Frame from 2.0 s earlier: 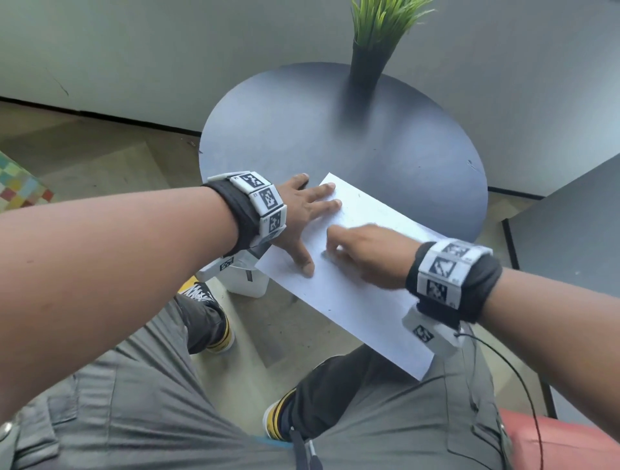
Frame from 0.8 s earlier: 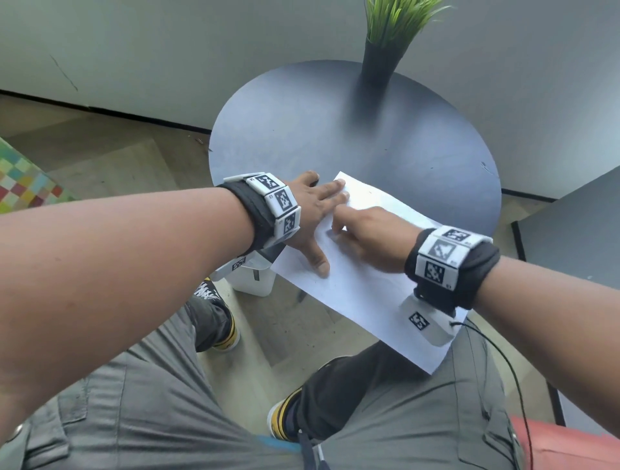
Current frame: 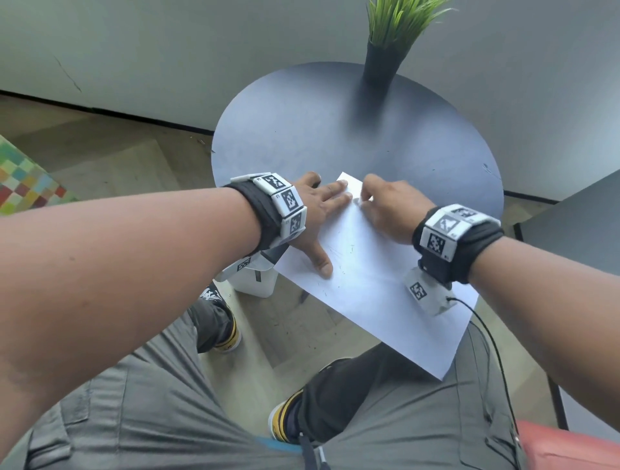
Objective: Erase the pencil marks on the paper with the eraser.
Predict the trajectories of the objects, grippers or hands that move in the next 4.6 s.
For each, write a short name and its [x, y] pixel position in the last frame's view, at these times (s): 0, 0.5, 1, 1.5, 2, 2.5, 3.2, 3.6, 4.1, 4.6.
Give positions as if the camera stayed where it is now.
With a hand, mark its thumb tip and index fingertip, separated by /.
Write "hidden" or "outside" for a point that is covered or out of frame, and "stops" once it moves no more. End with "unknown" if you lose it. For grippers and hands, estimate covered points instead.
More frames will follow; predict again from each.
white sheet of paper: [384, 271] [385, 271] [385, 270] [393, 258] [393, 258] [392, 258] [393, 256] [394, 256] [397, 242] [394, 237]
small white eraser: [358, 202] [358, 205] [336, 238] [359, 212] [318, 254] [356, 218] [343, 245] [326, 269] [373, 203] [325, 263]
left hand: [330, 272]/[347, 192] [331, 271]/[349, 192] [332, 271]/[349, 191] [321, 273]/[335, 199] [317, 275]/[336, 199] [318, 274]/[342, 201] [317, 276]/[343, 203] [318, 276]/[342, 203] [320, 265]/[344, 196] [320, 267]/[342, 197]
right hand: [359, 202]/[364, 198] [357, 204]/[360, 200] [342, 237]/[347, 232] [359, 209]/[369, 209] [322, 253]/[331, 246] [356, 217]/[366, 216] [348, 243]/[356, 241] [332, 266]/[338, 261] [374, 200]/[382, 200] [324, 251]/[334, 244]

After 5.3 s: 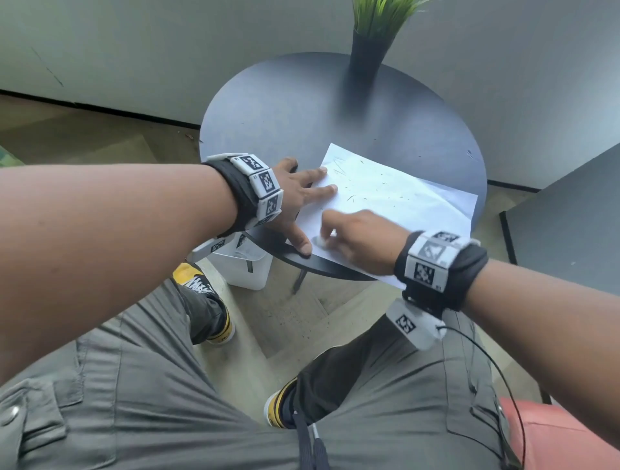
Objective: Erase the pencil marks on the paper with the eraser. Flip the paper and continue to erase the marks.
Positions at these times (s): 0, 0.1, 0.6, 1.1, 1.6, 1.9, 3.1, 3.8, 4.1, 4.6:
white sheet of paper: [382, 221] [381, 221] [382, 220] [382, 221] [381, 220] [380, 220] [345, 233] [368, 78] [371, 42] [355, 143]
small white eraser: [320, 241] [345, 212] [322, 250] [342, 229] [333, 222] [343, 210] hidden hidden [460, 199] [460, 199]
left hand: [311, 252]/[335, 186] [313, 253]/[336, 188] [312, 254]/[338, 189] [311, 255]/[339, 190] [311, 255]/[338, 189] [312, 254]/[337, 188] [304, 199]/[294, 173] [289, 131]/[265, 118] [289, 132]/[267, 130] [285, 176]/[264, 159]
right hand: [319, 239]/[330, 237] [341, 209]/[352, 210] [329, 248]/[336, 246] [343, 227]/[353, 227] [331, 220]/[339, 217] [338, 208]/[347, 206] [389, 176]/[389, 169] [406, 152]/[413, 159] [430, 104]/[421, 106] [442, 174]/[441, 174]

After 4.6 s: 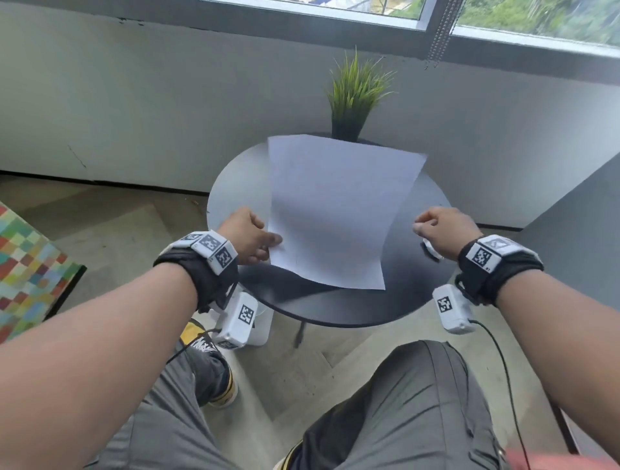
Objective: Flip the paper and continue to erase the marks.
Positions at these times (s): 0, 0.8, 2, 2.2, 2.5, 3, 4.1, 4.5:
white sheet of paper: [337, 208] [339, 236] [326, 230] [327, 230] [327, 230] [327, 230] [309, 240] [309, 239]
small white eraser: [431, 251] [332, 258] hidden hidden hidden hidden hidden [337, 270]
left hand: [280, 239]/[261, 226] [299, 292]/[301, 257] [314, 297]/[322, 248] [312, 298]/[323, 247] [313, 297]/[324, 246] [314, 299]/[325, 248] [313, 314]/[329, 256] [309, 311]/[332, 255]
right hand: [415, 228]/[416, 227] [328, 258]/[331, 256] [322, 268]/[329, 265] [320, 286]/[321, 282] [320, 283]/[324, 279] [322, 280]/[329, 277] [331, 284]/[329, 280] [339, 269]/[344, 268]

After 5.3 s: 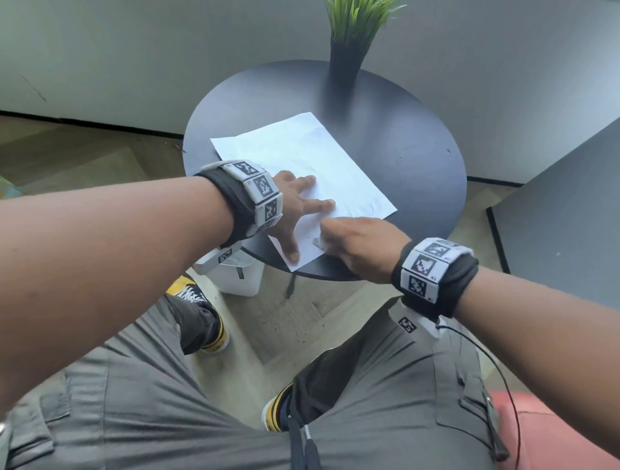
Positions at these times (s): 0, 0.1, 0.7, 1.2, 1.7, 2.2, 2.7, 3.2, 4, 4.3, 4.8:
small white eraser: [320, 243] [347, 217] [353, 215] [332, 225] [328, 238] [355, 218] [337, 232] [339, 235] [351, 219] [362, 212] [340, 234]
left hand: [295, 263]/[331, 202] [297, 262]/[331, 202] [294, 265]/[338, 203] [311, 258]/[335, 206] [303, 262]/[344, 202] [301, 262]/[350, 204] [313, 260]/[340, 209] [332, 249]/[345, 209] [332, 251]/[352, 207] [332, 250]/[356, 205] [330, 248]/[346, 203]
right hand: [322, 241]/[336, 242] [345, 215]/[359, 218] [355, 215]/[365, 216] [339, 227]/[342, 225] [336, 238]/[338, 234] [358, 218]/[362, 217] [337, 233]/[343, 230] [342, 229]/[350, 229] [354, 223]/[356, 221] [365, 212]/[374, 212] [345, 236]/[347, 233]

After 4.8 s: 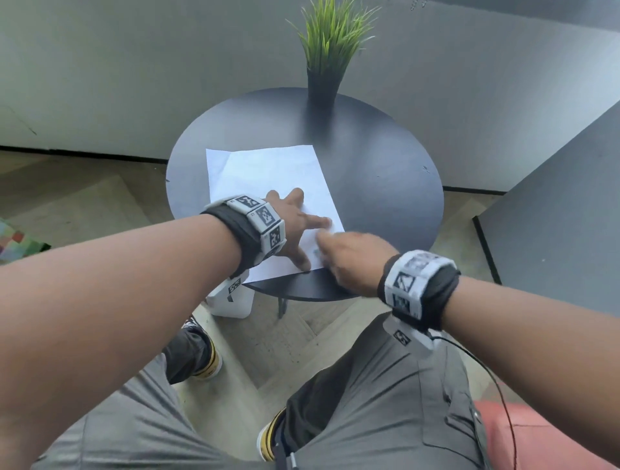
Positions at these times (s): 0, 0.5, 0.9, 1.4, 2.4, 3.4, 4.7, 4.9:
white sheet of paper: [277, 209] [277, 209] [278, 210] [277, 209] [266, 213] [265, 215] stops
small white eraser: [321, 255] [340, 239] [326, 256] [339, 243] [313, 251] [319, 259] [328, 259] [328, 257]
right hand: [326, 256]/[328, 253] [338, 238]/[346, 239] [330, 257]/[336, 256] [338, 243]/[348, 245] [320, 251]/[322, 249] [326, 261]/[333, 261] [327, 253]/[337, 256] [331, 253]/[337, 248]

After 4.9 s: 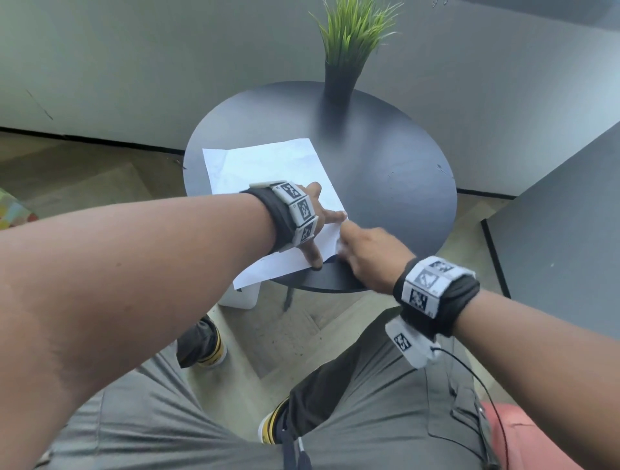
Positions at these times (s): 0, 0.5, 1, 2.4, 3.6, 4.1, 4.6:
white sheet of paper: [279, 206] [279, 206] [279, 206] [250, 191] [296, 189] [295, 197] [296, 202]
small white eraser: [341, 249] [359, 231] [388, 219] hidden [391, 225] [373, 185] [307, 192]
left hand: [324, 267]/[345, 211] [325, 266]/[342, 210] [297, 229]/[294, 194] [212, 199]/[212, 191] [246, 209]/[230, 193] [260, 201]/[248, 167] [284, 260]/[296, 191]
right hand: [345, 245]/[350, 241] [356, 227]/[365, 230] [392, 214]/[395, 206] [350, 173]/[347, 174] [394, 226]/[392, 222] [373, 188]/[373, 183] [302, 192]/[311, 188]

